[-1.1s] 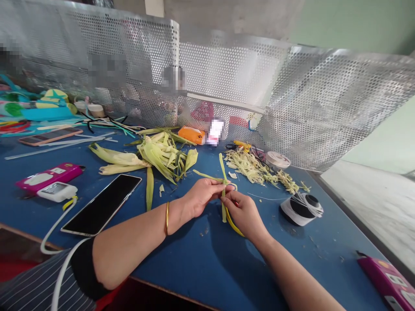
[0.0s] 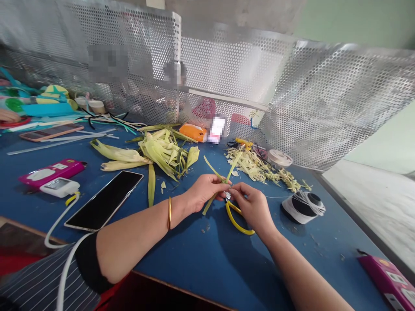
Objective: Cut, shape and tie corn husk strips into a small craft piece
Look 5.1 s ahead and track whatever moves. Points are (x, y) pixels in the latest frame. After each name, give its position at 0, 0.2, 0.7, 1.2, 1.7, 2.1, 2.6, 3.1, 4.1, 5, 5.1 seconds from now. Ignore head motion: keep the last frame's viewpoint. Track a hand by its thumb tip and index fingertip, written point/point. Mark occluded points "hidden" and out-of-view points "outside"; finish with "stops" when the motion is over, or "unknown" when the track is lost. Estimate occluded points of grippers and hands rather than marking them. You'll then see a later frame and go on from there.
knotted corn husk strips: (226, 182) (228, 185) (231, 188) (234, 191) (236, 194) (234, 191) (224, 185) (225, 185) (223, 202) (225, 179) (225, 179)
left hand: (233, 186)/(231, 185) (233, 184)/(229, 191) (237, 190)/(232, 194) (238, 190)/(235, 195) (244, 198)/(232, 205) (241, 189)/(234, 202) (233, 182)/(229, 189) (234, 187)/(231, 189) (234, 212)/(234, 218) (234, 185)/(233, 184) (234, 184)/(233, 183)
right hand: (230, 189)/(230, 197) (233, 190)/(236, 201) (236, 180)/(235, 191) (237, 182)/(238, 191) (236, 184)/(239, 193) (240, 178)/(237, 186) (228, 187)/(230, 192) (233, 182)/(234, 191) (223, 194)/(222, 199) (234, 188)/(234, 196) (226, 192)/(228, 202)

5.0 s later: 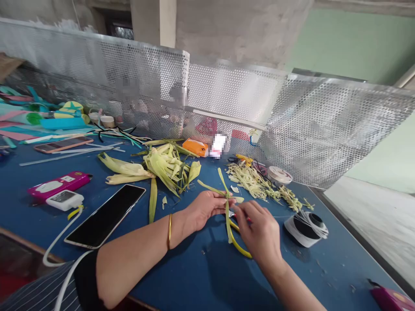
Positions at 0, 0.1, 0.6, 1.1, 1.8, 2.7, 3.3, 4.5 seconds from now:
left hand: (237, 203)/(235, 201) (237, 201)/(235, 201) (235, 203)/(235, 202) (236, 202)/(232, 206) (235, 208)/(239, 191) (233, 197)/(235, 193) (233, 201)/(232, 203) (224, 193)/(226, 196)
right hand: (236, 206)/(236, 214) (228, 210)/(230, 220) (227, 211)/(230, 225) (232, 205)/(233, 218) (236, 202)/(235, 208) (232, 203)/(233, 216) (229, 208)/(230, 219) (221, 224)/(219, 226)

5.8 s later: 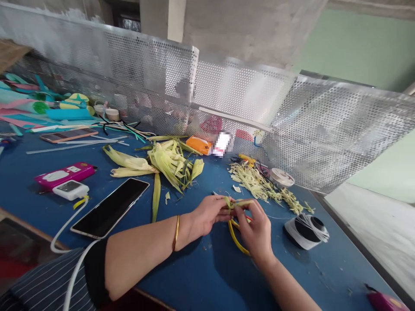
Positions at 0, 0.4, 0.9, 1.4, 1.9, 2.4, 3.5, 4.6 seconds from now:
knotted corn husk strips: (230, 205) (234, 205) (224, 195) (227, 203) (236, 208) (235, 207) (235, 195) (235, 202)
left hand: (237, 200)/(235, 203) (236, 207)/(240, 205) (228, 197)/(229, 195) (231, 204)/(233, 201) (244, 214)/(235, 219) (242, 210)/(233, 207) (235, 194)/(229, 197) (236, 205)/(236, 206)
right hand: (236, 207)/(235, 212) (238, 203)/(242, 213) (228, 208)/(230, 207) (235, 214)/(223, 211) (238, 204)/(243, 218) (237, 201)/(242, 217) (247, 209)/(240, 197) (240, 204)/(243, 214)

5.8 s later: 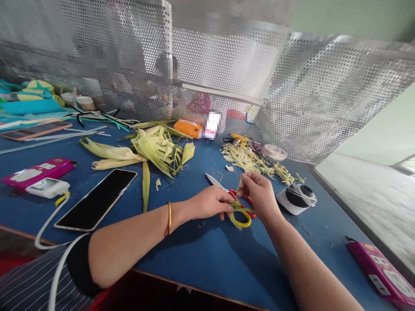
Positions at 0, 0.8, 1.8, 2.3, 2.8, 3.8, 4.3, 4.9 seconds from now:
knotted corn husk strips: (237, 203) (227, 183) (221, 177) (224, 176) (220, 172) (222, 177) (221, 182) (228, 190)
left hand: (233, 211)/(237, 216) (233, 184)/(229, 189) (230, 174)/(224, 182) (234, 180)/(230, 185) (225, 172)/(224, 172) (231, 178)/(227, 182) (228, 170)/(225, 186) (236, 198)/(224, 204)
right hand: (239, 175)/(241, 183) (246, 168)/(247, 169) (211, 189)/(212, 201) (219, 188)/(216, 197) (213, 198)/(212, 210) (226, 182)/(229, 190) (233, 174)/(233, 184) (231, 178)/(235, 189)

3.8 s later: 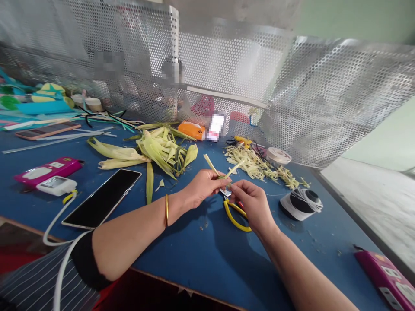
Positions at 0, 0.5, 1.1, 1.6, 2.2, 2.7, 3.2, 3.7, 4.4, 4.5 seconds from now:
knotted corn husk strips: (225, 179) (224, 184) (231, 192) (232, 190) (234, 198) (232, 191) (231, 186) (228, 178) stops
left hand: (234, 180)/(230, 185) (232, 173)/(228, 188) (239, 200)/(227, 207) (241, 203)/(235, 211) (240, 202)/(237, 210) (238, 190)/(231, 198) (235, 184)/(235, 190) (234, 182)/(234, 182) (234, 182)/(229, 185) (234, 181)/(229, 186)
right hand: (229, 184)/(232, 193) (236, 176)/(236, 186) (234, 181)/(238, 191) (228, 186)/(230, 195) (234, 181)/(234, 187) (238, 178)/(237, 184) (248, 174)/(248, 175) (221, 190)/(224, 202) (230, 187)/(233, 200) (229, 188)/(235, 203)

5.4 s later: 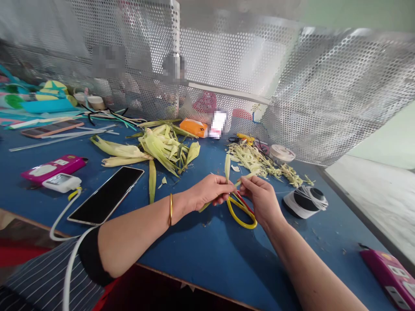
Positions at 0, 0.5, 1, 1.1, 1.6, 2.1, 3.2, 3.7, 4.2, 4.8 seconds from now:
knotted corn husk strips: (233, 187) (235, 191) (240, 193) (238, 195) (235, 188) (228, 175) (229, 180) (228, 174) (225, 173) (239, 180)
left hand: (243, 187)/(234, 194) (246, 194)/(236, 206) (243, 200)/(237, 213) (244, 195)/(240, 208) (241, 191)/(239, 200) (229, 172)/(236, 173) (234, 177)/(234, 181) (232, 175)/(234, 174) (233, 174)/(230, 173) (223, 159)/(225, 169)
right hand: (240, 176)/(241, 185) (236, 179)/(237, 182) (237, 181)/(240, 191) (240, 178)/(241, 185) (241, 176)/(240, 181) (234, 178)/(229, 179) (242, 176)/(241, 181) (223, 188)/(225, 198) (226, 183)/(227, 195) (247, 172)/(249, 179)

